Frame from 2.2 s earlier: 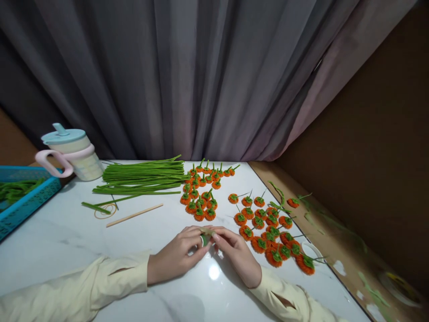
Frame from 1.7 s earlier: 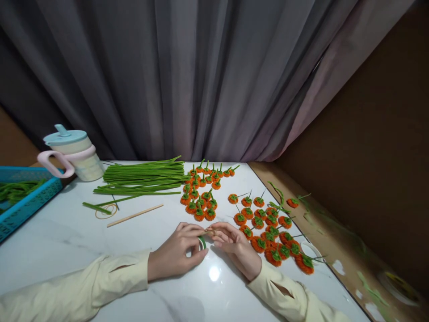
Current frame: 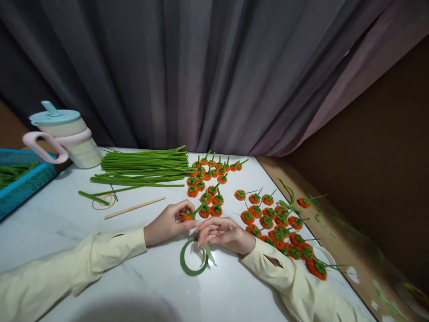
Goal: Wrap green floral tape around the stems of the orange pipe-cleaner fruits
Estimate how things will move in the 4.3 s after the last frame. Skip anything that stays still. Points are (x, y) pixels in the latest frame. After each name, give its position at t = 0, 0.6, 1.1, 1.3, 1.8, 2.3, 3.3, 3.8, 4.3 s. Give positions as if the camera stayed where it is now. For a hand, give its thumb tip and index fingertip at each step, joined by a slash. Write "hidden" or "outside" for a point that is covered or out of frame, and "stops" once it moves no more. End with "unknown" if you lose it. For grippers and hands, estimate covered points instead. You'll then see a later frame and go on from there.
orange pipe-cleaner fruit: (188, 216) (193, 221) (192, 220) (192, 219) (184, 216) (174, 280) (172, 272) (187, 282) (189, 287)
left hand: (198, 222)/(194, 216) (200, 234)/(198, 223) (200, 232)/(195, 216) (199, 229)/(196, 216) (196, 220)/(189, 212) (199, 295)/(190, 258) (189, 280)/(182, 255) (192, 285)/(194, 256) (193, 290)/(196, 265)
right hand: (212, 238)/(199, 232) (204, 238)/(203, 233) (209, 226)/(208, 230) (210, 222)/(208, 225) (209, 237)/(207, 229) (218, 254)/(219, 238) (216, 270)/(212, 253) (204, 283)/(201, 266) (200, 295)/(197, 277)

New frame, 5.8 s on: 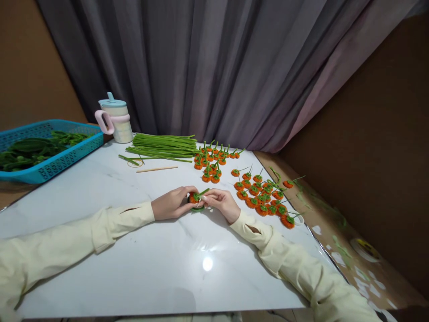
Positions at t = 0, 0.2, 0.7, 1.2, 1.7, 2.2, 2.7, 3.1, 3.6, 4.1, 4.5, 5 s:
left hand: (193, 203)/(198, 194) (194, 202)/(197, 193) (194, 204)/(198, 195) (194, 205)/(199, 196) (195, 205)/(201, 200) (195, 206)/(201, 199) (195, 205)/(201, 200) (198, 200)/(200, 198) stops
right hand: (203, 198)/(202, 198) (202, 198)/(201, 199) (201, 198)/(202, 200) (200, 199)/(203, 200) (201, 199)/(203, 199) (202, 198)/(203, 200) (202, 199)/(203, 199) (203, 198)/(204, 196) (203, 202)/(203, 194) (202, 203)/(203, 197) (202, 203)/(203, 199) (207, 206)/(199, 202)

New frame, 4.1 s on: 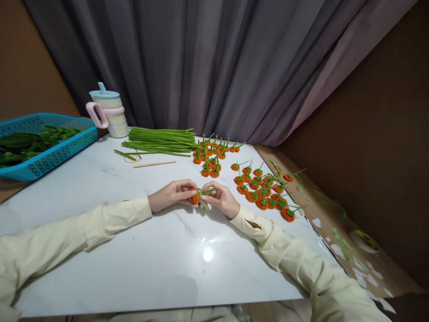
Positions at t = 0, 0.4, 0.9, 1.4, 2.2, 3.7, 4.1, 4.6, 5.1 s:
orange pipe-cleaner fruit: (196, 197) (196, 199) (194, 202) (194, 200) (192, 188) (195, 194) stops
left hand: (198, 192)/(198, 193) (199, 192)/(199, 193) (197, 194)/(198, 196) (196, 194)/(197, 196) (195, 194)/(195, 184) (194, 197)/(201, 190) (195, 199)/(202, 193) stops
right hand: (202, 198)/(203, 192) (202, 199)/(202, 194) (207, 202)/(198, 197) (208, 203)/(198, 200) (205, 195)/(203, 192) stops

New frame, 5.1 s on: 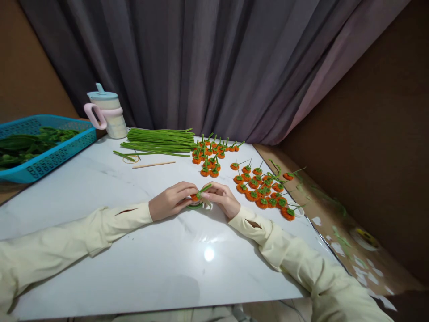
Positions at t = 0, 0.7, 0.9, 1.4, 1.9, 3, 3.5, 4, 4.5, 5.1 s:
right hand: (202, 194)/(202, 193) (202, 198)/(203, 194) (203, 194)/(202, 194) (202, 197)/(202, 194) (201, 199)/(202, 195) (205, 201)/(200, 200) (205, 202)/(199, 200) (206, 205)/(200, 203) (208, 206)/(202, 203) (200, 198)/(202, 199)

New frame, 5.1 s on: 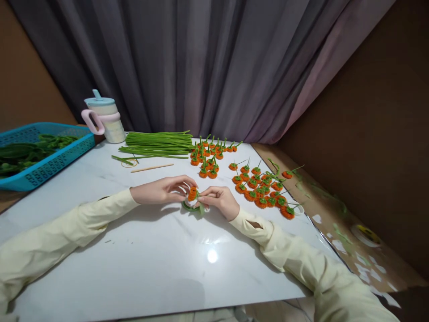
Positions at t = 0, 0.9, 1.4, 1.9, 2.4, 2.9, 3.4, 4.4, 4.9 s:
left hand: (190, 198)/(198, 190) (191, 203)/(192, 199) (186, 191)/(192, 188) (186, 198)/(195, 193) (187, 198)/(196, 195) (186, 199)/(199, 199) (187, 200)/(200, 200) (188, 198)/(197, 196) (189, 200)/(198, 195)
right hand: (198, 199)/(200, 200) (195, 210)/(196, 203) (200, 194)/(202, 195) (196, 199)/(196, 192) stops

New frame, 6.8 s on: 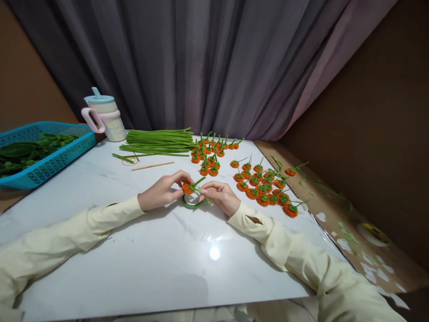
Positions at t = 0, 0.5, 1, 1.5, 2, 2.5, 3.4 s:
orange pipe-cleaner fruit: (188, 188) (192, 195) (194, 194) (196, 198) stops
left hand: (187, 190)/(191, 184) (187, 196)/(198, 192) (189, 196)/(200, 190) (189, 201)/(201, 195) (188, 198)/(198, 193) stops

